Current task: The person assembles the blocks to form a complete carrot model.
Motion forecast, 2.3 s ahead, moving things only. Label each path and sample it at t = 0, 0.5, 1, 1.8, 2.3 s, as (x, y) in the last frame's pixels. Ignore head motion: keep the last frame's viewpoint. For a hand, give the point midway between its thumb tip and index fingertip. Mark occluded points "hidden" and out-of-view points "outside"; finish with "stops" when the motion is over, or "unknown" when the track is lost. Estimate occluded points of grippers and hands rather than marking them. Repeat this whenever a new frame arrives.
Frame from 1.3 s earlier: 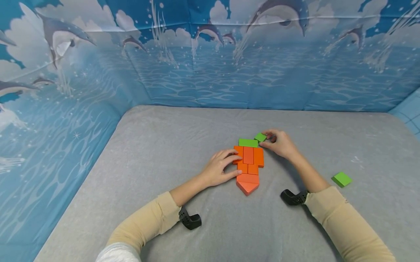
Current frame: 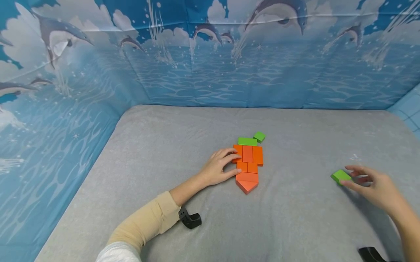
small green square block: (341, 177) (341, 177) (325, 159) (248, 131) (239, 132)
right hand: (348, 174) (349, 178) (330, 160) (257, 130) (247, 130)

